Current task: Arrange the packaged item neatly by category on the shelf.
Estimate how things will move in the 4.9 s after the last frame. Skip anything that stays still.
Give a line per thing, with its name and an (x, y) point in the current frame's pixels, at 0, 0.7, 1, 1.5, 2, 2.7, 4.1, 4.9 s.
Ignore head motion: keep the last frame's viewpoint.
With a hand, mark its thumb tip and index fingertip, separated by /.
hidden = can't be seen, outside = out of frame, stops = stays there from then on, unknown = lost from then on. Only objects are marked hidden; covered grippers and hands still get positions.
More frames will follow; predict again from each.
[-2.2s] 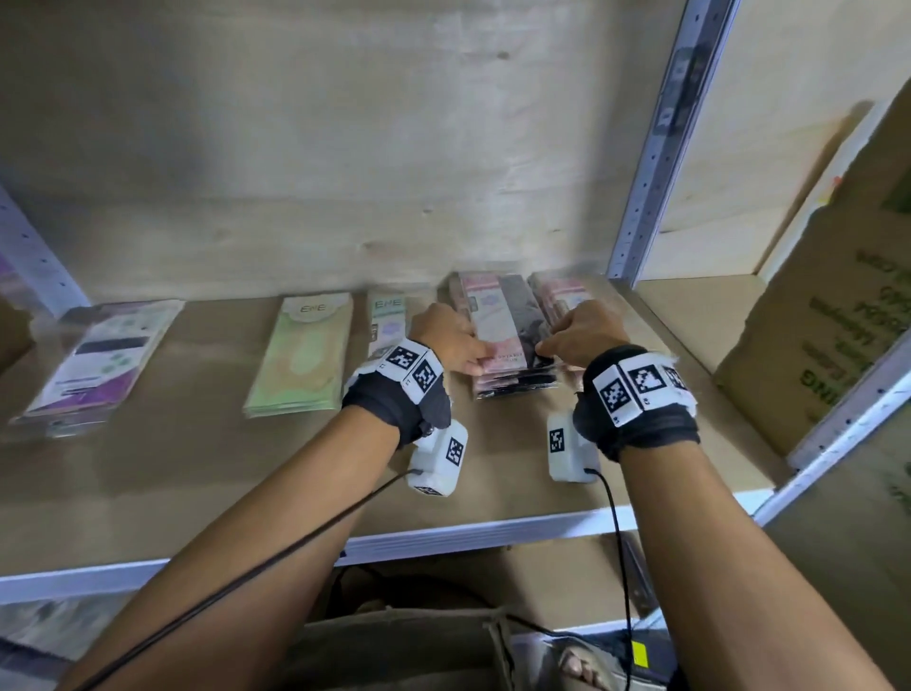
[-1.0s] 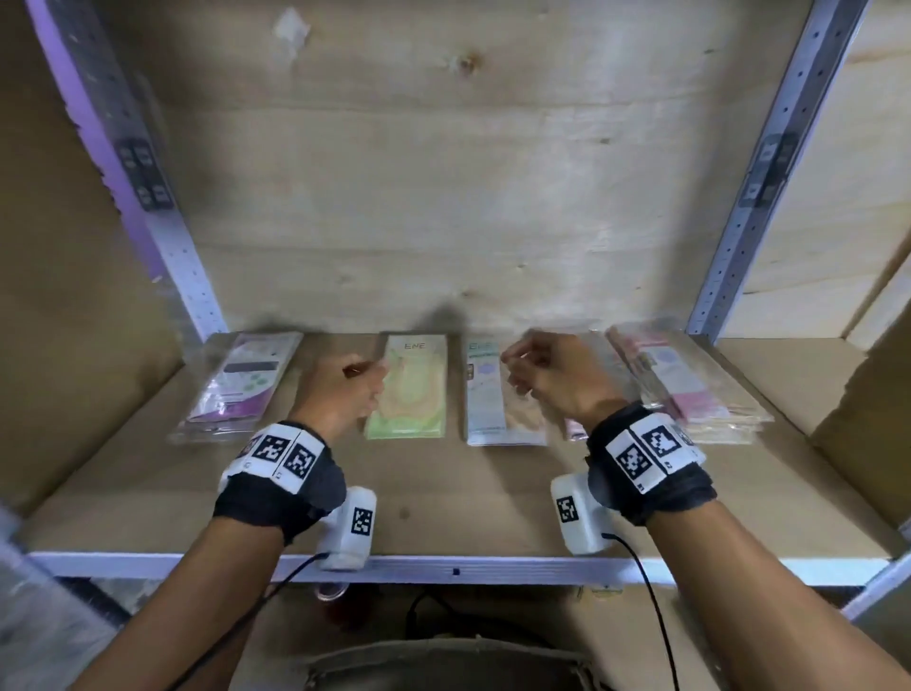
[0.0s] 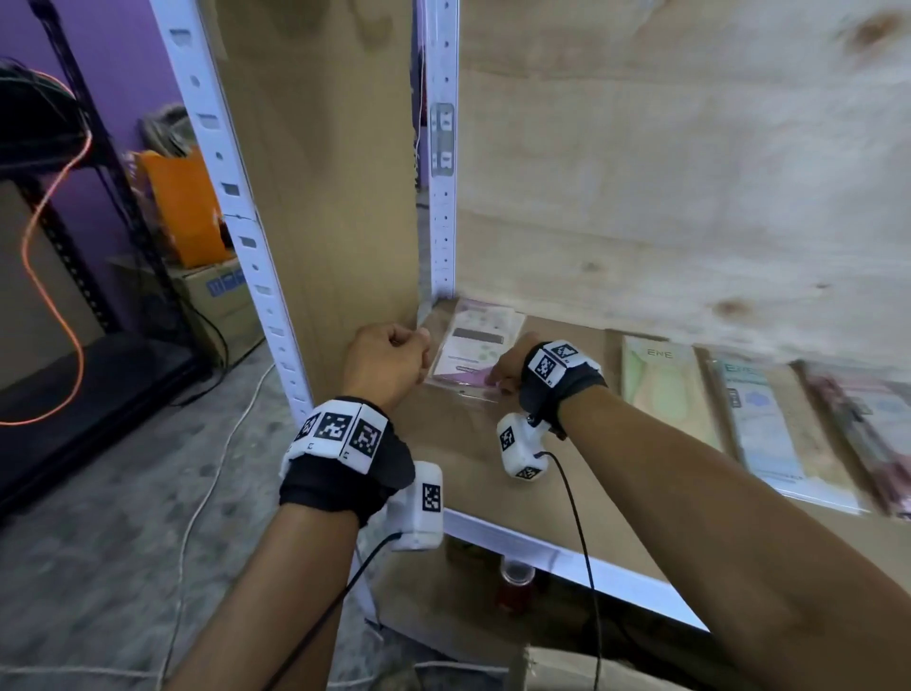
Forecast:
purple and white ENE stocking packet: (474, 346) (557, 382) (624, 353) (724, 375) (750, 443) (733, 439) (726, 432) (716, 436)
left hand: (422, 324)/(427, 347) (505, 368)/(526, 363) (613, 376)/(629, 335) (787, 360)/(778, 347) (735, 340)/(706, 377) (737, 371)/(733, 397) (692, 322)/(691, 369) (696, 322)/(701, 341)
right hand: (489, 383)/(500, 375) (626, 394)/(612, 370) (723, 380)/(696, 360) (832, 354)/(822, 368) (815, 398)/(807, 415) (790, 382)/(791, 413) (787, 384)/(787, 409) (774, 388)/(777, 419)

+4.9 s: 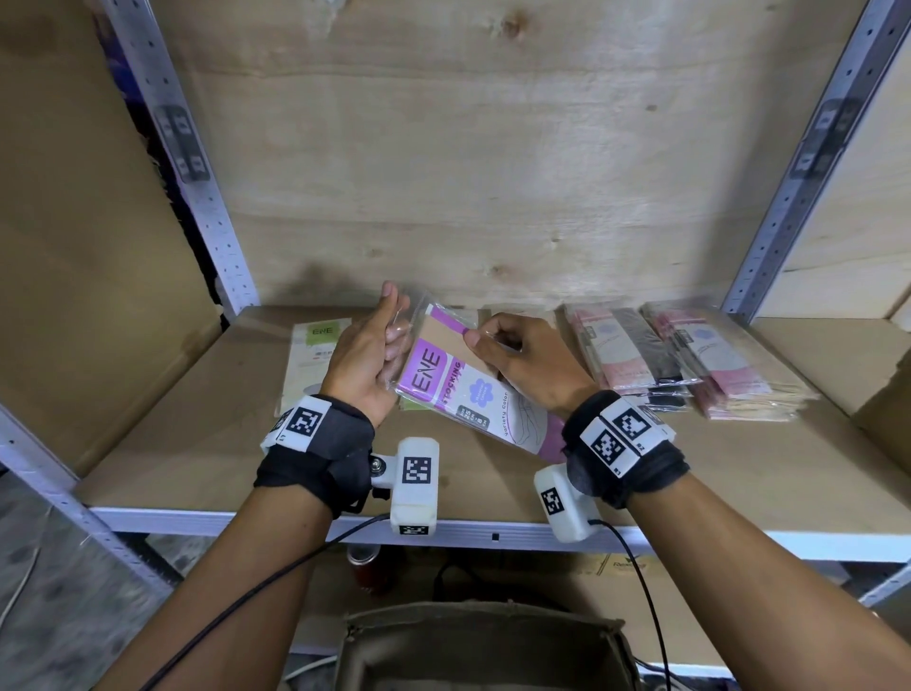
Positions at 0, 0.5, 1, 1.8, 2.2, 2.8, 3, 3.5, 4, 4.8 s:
purple and white ENE stocking packet: (474, 382) (473, 382) (481, 378) (487, 368) (475, 353) (510, 329) (526, 343) (532, 355) (533, 355) (529, 340)
left hand: (391, 287)/(415, 303) (385, 297)/(391, 339) (367, 301)/(398, 337) (475, 346)/(482, 356) (467, 373)/(459, 366) (484, 373)/(475, 348) (499, 380)/(489, 356) (517, 391)/(502, 371) (520, 388)/(505, 371) (296, 351)/(289, 358)
right hand: (467, 332)/(482, 357) (469, 336)/(480, 356) (479, 331)/(490, 350) (510, 317)/(515, 327) (502, 393)/(503, 368) (526, 361)/(552, 339) (543, 362)/(569, 339) (558, 390)/(568, 386) (559, 387)/(567, 387) (380, 373)/(373, 371)

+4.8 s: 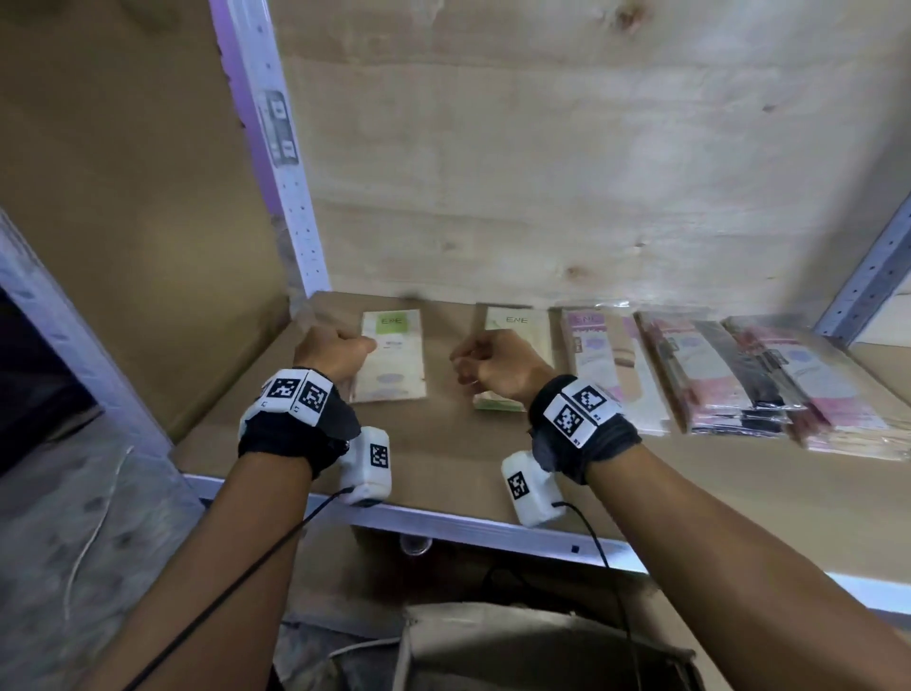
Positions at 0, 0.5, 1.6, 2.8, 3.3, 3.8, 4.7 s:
green and white ENE packet with lilac sock picture: (390, 355) (394, 369) (515, 370) (539, 394) (536, 375) (564, 359) (550, 386)
left hand: (376, 340)/(368, 346) (362, 379)/(356, 398) (482, 338)/(489, 332) (473, 318)/(463, 347) (498, 338)/(493, 370) (521, 337)/(518, 380) (514, 432)/(505, 417)
right hand: (460, 369)/(454, 366) (411, 382)/(431, 367) (562, 354)/(564, 358) (590, 382)/(588, 377) (563, 394)/(579, 390) (583, 386)/(613, 387) (581, 438)/(586, 420)

